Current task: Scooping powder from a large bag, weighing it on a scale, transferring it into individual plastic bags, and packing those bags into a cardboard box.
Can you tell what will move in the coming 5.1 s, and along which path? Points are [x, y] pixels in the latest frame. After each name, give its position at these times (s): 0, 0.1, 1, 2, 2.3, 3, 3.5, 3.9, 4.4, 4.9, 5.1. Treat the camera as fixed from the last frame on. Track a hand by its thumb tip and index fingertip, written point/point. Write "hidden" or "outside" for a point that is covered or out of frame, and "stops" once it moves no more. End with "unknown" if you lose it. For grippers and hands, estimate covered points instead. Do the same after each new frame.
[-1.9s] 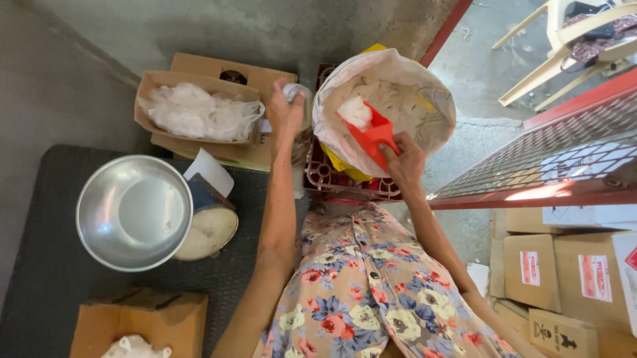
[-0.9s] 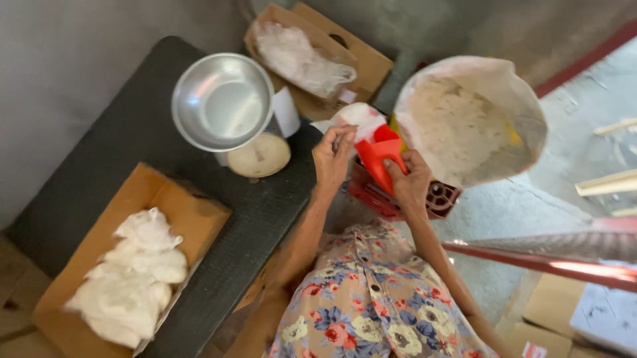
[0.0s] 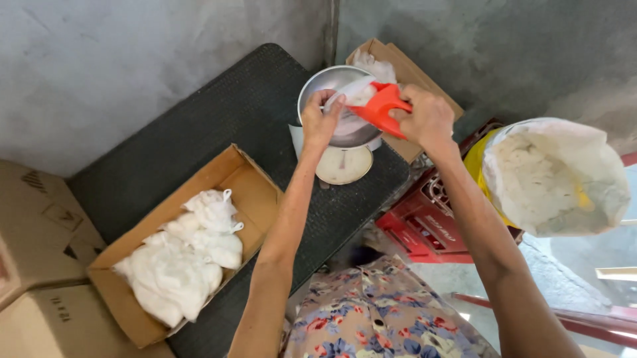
red plastic scoop: [382, 108] [378, 105] [368, 107] [396, 101] [429, 109] [571, 191] [557, 183] [553, 186] [564, 165] [549, 183] [547, 181]
small clear plastic bag: [347, 104] [346, 104] [346, 115] [353, 117] [363, 108] [354, 95] stops
large white and yellow powder sack: [549, 177] [549, 177] [549, 177] [549, 177] [549, 177] [549, 177] [549, 177] [610, 163] [605, 167] [625, 159] outside
left hand: [342, 98]/[334, 94] [345, 104]/[331, 94] [334, 93]/[338, 95] [337, 101]/[332, 91] [353, 99]/[345, 79] [466, 120]/[471, 114] [493, 142]/[496, 137] [494, 145]/[498, 142] [490, 149]/[497, 145] [513, 127]/[521, 129] [531, 120]/[537, 127]
right hand: [391, 112]/[402, 98] [388, 111]/[395, 93] [377, 108]/[375, 101] [411, 105]/[416, 95] [451, 119]/[464, 114] [574, 204]/[598, 202] [565, 194]/[568, 189] [557, 196]/[569, 193] [564, 174]/[579, 178] [547, 193]/[561, 192] [545, 192]/[559, 193]

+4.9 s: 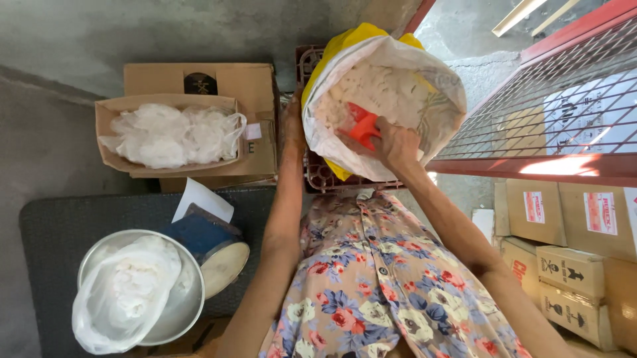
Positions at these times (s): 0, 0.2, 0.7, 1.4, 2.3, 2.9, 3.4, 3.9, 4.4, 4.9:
red plastic scoop: [365, 128] [362, 126] [359, 130] [353, 118] [349, 115] [372, 98] [367, 107] [356, 110] [358, 123] [384, 123]
large white and yellow powder sack: [383, 104] [384, 109] [387, 110] [387, 107] [387, 106] [391, 103] [393, 102] [387, 99] [393, 102] [408, 101]
left hand: [295, 97]/[304, 86] [298, 87]/[312, 78] [307, 91]/[324, 85] [310, 98]/[328, 97] [304, 91]/[324, 101] [306, 92]/[327, 90] [307, 91]/[328, 90] [309, 95]/[323, 93] [318, 102]/[326, 96] [330, 106]/[329, 82]
right hand: [371, 139]/[380, 128] [370, 138]/[380, 128] [353, 149]/[371, 134] [360, 130]/[370, 122] [340, 139]/[345, 131] [377, 109]/[376, 106] [374, 115]/[379, 108] [363, 117]/[370, 109] [364, 132]/[376, 123] [397, 135]/[407, 131]

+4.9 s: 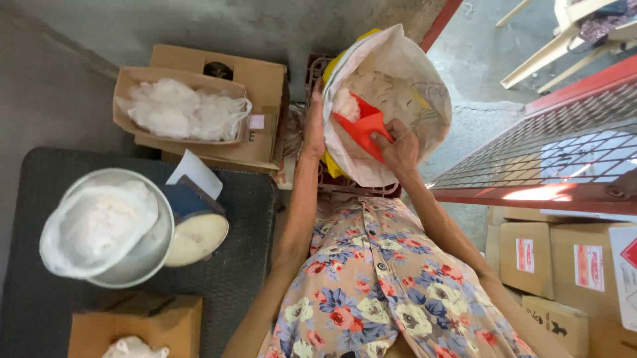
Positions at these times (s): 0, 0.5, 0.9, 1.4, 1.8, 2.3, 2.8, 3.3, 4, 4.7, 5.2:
red plastic scoop: [364, 123] [374, 134] [379, 137] [376, 139] [372, 135] [285, 179] [163, 246] [106, 267] [84, 284] [93, 279] [133, 246]
small clear plastic bag: [99, 228] [99, 228] [99, 228] [99, 228] [99, 228] [99, 228] [130, 230] [116, 245] [123, 246] [123, 243] [109, 247]
large white and yellow powder sack: [386, 104] [382, 104] [394, 105] [382, 110] [378, 134] stops
left hand: [315, 94]/[320, 77] [324, 105]/[322, 87] [337, 107]/[332, 91] [321, 112]/[312, 92] [309, 131]/[304, 116] [231, 179]/[229, 164] [88, 260]/[56, 269] [66, 260]/[75, 250] [71, 262]/[79, 249] [76, 262]/[75, 249] [71, 274]/[50, 266]
right hand: [374, 136]/[384, 134] [385, 143]/[397, 142] [389, 147]/[400, 145] [388, 148]/[401, 146] [389, 145]/[398, 143] [312, 167]/[321, 163] [191, 225]/[194, 216] [127, 253]/[121, 237] [112, 259]/[89, 256] [128, 253]/[119, 242] [175, 219]/[178, 213]

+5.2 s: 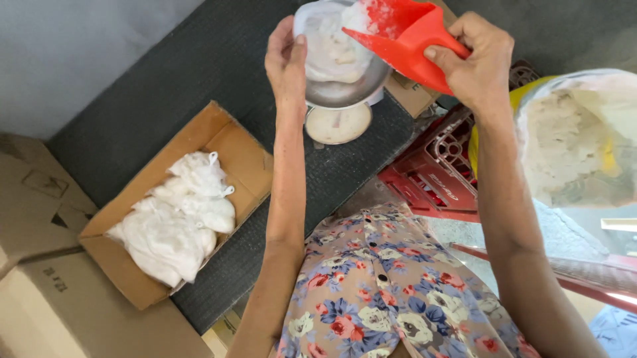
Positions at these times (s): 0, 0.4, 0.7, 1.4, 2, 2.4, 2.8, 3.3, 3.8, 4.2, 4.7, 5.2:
red plastic scoop: [410, 42] [555, 46] [621, 144] [601, 196] stops
small clear plastic bag: [333, 44] [287, 29] [287, 29] [287, 29] [287, 29] [339, 39] [334, 32] [333, 15] [352, 37] [353, 41] [364, 25] [348, 34]
left hand: [301, 39]/[291, 20] [368, 41]/[369, 10] [523, 123]/[531, 104] [556, 113]/[569, 112] [475, 102]/[482, 88] [318, 53]/[290, 30] [323, 20]/[312, 13] outside outside [331, 62]/outside [355, 13]/[344, 11] [358, 92]/[312, 31]
right hand: [434, 53]/[449, 48] [540, 75]/[560, 71] [620, 146]/[635, 146] [590, 130]/[591, 107] [532, 95]/[532, 83] [407, 30]/outside [348, 28]/outside outside unknown

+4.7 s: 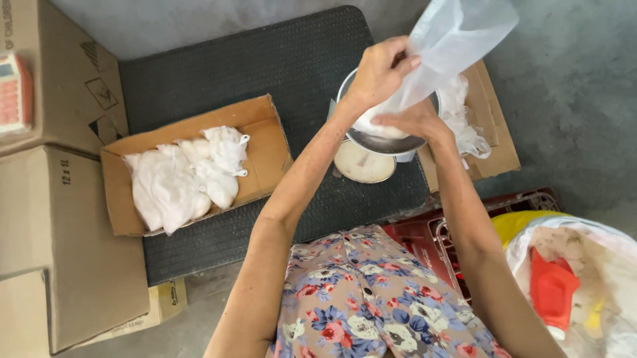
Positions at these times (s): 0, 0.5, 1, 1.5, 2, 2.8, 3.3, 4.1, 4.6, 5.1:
small clear plastic bag: [423, 75] [407, 77] [408, 90] [374, 93] [420, 95] [411, 115] [389, 104] [308, 201] [287, 208] [282, 173]
left hand: [419, 63]/[411, 59] [396, 128]/[378, 64] [384, 137]/[375, 97] [390, 122]/[389, 101] [395, 116]/[396, 114] [397, 121]/[400, 109] [390, 92]/[386, 82] [307, 191]/[304, 190] [282, 205]/[284, 204] [279, 184]/[284, 183]
right hand: [375, 124]/[399, 72] [397, 71]/[393, 82] [406, 72]/[401, 83] [366, 87]/[362, 80] [543, 7]/[526, 24] [439, 86]/[428, 94] [435, 115]/[426, 121] [323, 186]/[326, 186] [291, 182]/[288, 187] [277, 193]/[277, 186]

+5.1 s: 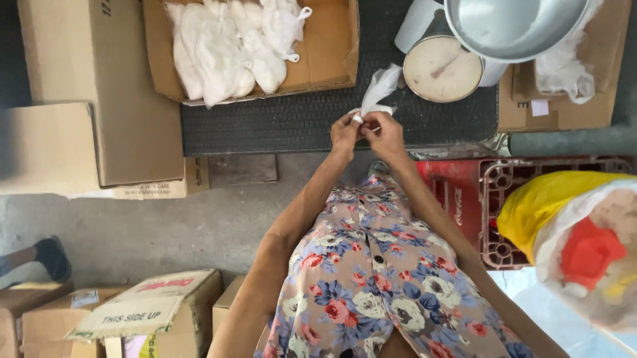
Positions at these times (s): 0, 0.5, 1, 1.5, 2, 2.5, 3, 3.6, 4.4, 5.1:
small clear plastic bag: [374, 104] [385, 98] [371, 116] [364, 117] [370, 120] [374, 117] [367, 119] [371, 126] [380, 134] [324, 101]
left hand: [359, 114]/[362, 114] [370, 115]/[370, 111] [368, 120]/[368, 118] [364, 120]/[366, 116] [372, 124]/[373, 125] [376, 121]/[377, 122] [368, 126]/[364, 125] [371, 132]/[366, 123] [379, 139]/[378, 132] [315, 101]/[323, 94]
right hand: [365, 126]/[367, 118] [373, 114]/[378, 114] [375, 115]/[376, 115] [373, 115]/[373, 114] [381, 123]/[383, 121] [383, 119]/[380, 118] [373, 128]/[373, 127] [375, 124]/[375, 122] [383, 141]/[381, 129] [340, 87]/[340, 86]

